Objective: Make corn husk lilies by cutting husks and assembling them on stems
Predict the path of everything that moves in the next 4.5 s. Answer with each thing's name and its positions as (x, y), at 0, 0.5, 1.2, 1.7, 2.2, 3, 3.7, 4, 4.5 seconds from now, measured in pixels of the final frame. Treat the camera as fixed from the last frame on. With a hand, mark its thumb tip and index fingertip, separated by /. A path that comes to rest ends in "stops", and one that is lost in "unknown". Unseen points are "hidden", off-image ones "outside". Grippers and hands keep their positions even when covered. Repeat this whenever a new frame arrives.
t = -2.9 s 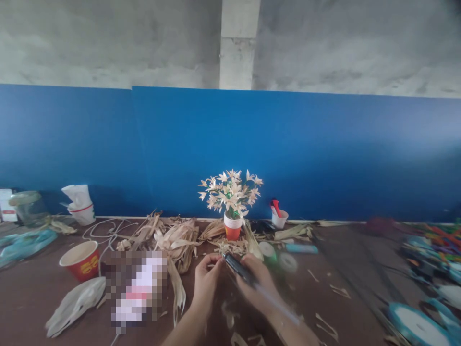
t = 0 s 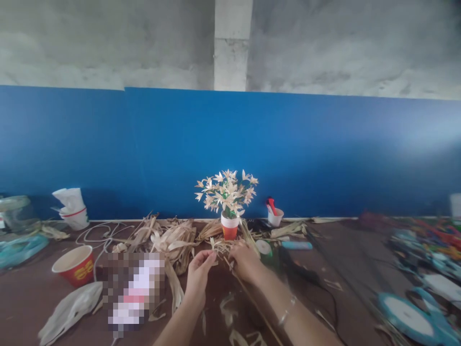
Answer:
corn husk lily blossom: (213, 245) (212, 245) (213, 244) (213, 244) (214, 246) (218, 250) (221, 250) (221, 250) (218, 247)
small corn husk petal: hidden (225, 246) (220, 257) (217, 253) (221, 257) (220, 249) (221, 250) (222, 250) (234, 232)
right hand: (234, 264)/(228, 267) (228, 254)/(228, 249) (223, 264)/(220, 261) (219, 255)/(219, 255) (223, 258)/(219, 254) (225, 249)/(222, 249) (226, 248)/(224, 249) (227, 249)/(225, 249) (238, 237)/(233, 232)

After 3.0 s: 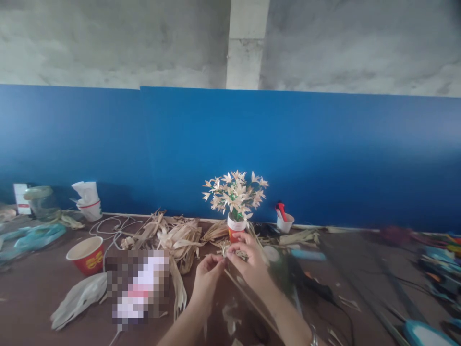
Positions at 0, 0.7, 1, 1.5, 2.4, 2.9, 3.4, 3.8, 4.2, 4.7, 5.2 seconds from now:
small corn husk petal: (225, 253) (227, 254) (227, 254) (241, 236) (233, 244) (229, 249) (229, 249) (227, 250) (227, 251) (226, 252) hidden
right hand: (230, 253)/(228, 253) (232, 252)/(230, 253) (233, 253)/(230, 253) (244, 241)/(240, 236) unknown

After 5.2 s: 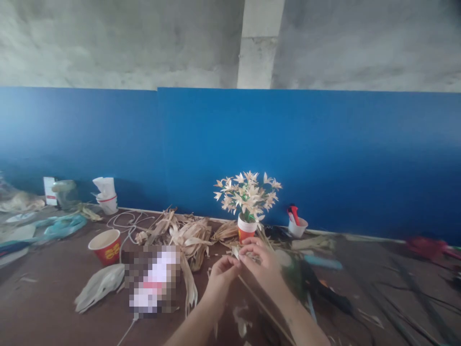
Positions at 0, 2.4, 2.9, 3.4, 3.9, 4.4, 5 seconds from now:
black hot glue gun: (331, 295) (331, 295) (331, 295) (331, 295) (331, 295) (331, 295) (317, 286)
corn husk lily blossom: (236, 252) (220, 239) (210, 239) (230, 246) (240, 254) (239, 254) (239, 250)
bundle of dried corn husks: (193, 237) hidden (211, 236) (208, 239) stops
left hand: (242, 263)/(239, 268) (215, 248)/(217, 249) (207, 247)/(208, 248) (230, 254)/(229, 259) (239, 262)/(237, 266) stops

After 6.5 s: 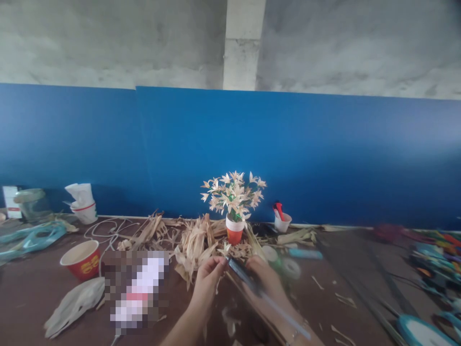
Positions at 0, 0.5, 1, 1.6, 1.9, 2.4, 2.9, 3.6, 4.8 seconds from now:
black hot glue gun: (243, 275) (245, 275) (264, 278) (312, 283) stops
corn husk lily blossom: (226, 250) (226, 250) (225, 250) (217, 247) (214, 246) (210, 243) stops
right hand: (247, 279)/(248, 280) (246, 278)/(248, 281) (269, 281)/(264, 271) (268, 271)/(258, 268) (243, 303)/(235, 310) (247, 312)/(241, 317) (249, 336)/(243, 339) (228, 263)/(224, 261) (235, 277)/(228, 278)

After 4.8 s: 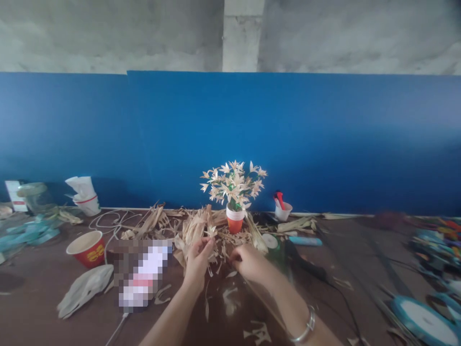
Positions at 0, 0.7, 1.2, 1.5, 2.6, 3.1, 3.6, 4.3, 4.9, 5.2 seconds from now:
corn husk lily blossom: (212, 232) (201, 230) (204, 230) (207, 231) (213, 229) (229, 224) (235, 228) stops
small corn husk petal: hidden hidden hidden hidden (224, 241) (242, 224) (239, 228) stops
left hand: (214, 239)/(213, 242) (206, 236)/(204, 240) (208, 238)/(207, 241) (209, 238)/(209, 243) (217, 237)/(217, 238) (231, 227)/(230, 235) (239, 233)/(238, 237) (242, 235)/(238, 237) (238, 235)/(238, 241) (235, 237)/(238, 240)
right hand: (235, 263)/(229, 264) (223, 272)/(212, 269) (226, 254)/(219, 252) (220, 259)/(216, 262) (230, 244)/(225, 240) (246, 227)/(240, 225) (245, 230)/(241, 231) (245, 231)/(243, 232) (244, 232)/(240, 234) (244, 233)/(239, 235)

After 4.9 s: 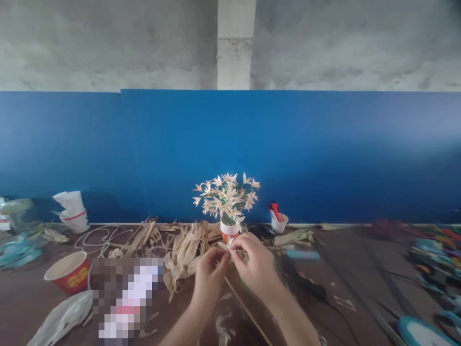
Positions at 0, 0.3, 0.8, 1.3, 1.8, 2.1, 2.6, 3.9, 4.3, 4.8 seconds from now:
corn husk lily blossom: (227, 246) (226, 246) (225, 246) (226, 247) (227, 254) (227, 256) (228, 257) (234, 262) stops
left hand: (231, 253)/(231, 258) (228, 254)/(232, 258) (228, 254)/(231, 257) (225, 253)/(226, 258) (221, 254)/(224, 263) (220, 256)/(225, 262) (224, 255)/(229, 263) (229, 260)/(233, 264) stops
right hand: (237, 249)/(232, 252) (237, 250)/(232, 253) (236, 251)/(231, 254) (236, 250)/(233, 253) (238, 242)/(240, 253) (234, 252)/(238, 260) (235, 252)/(233, 252) (238, 249)/(238, 255) (240, 255)/(241, 264) (238, 258)/(238, 265)

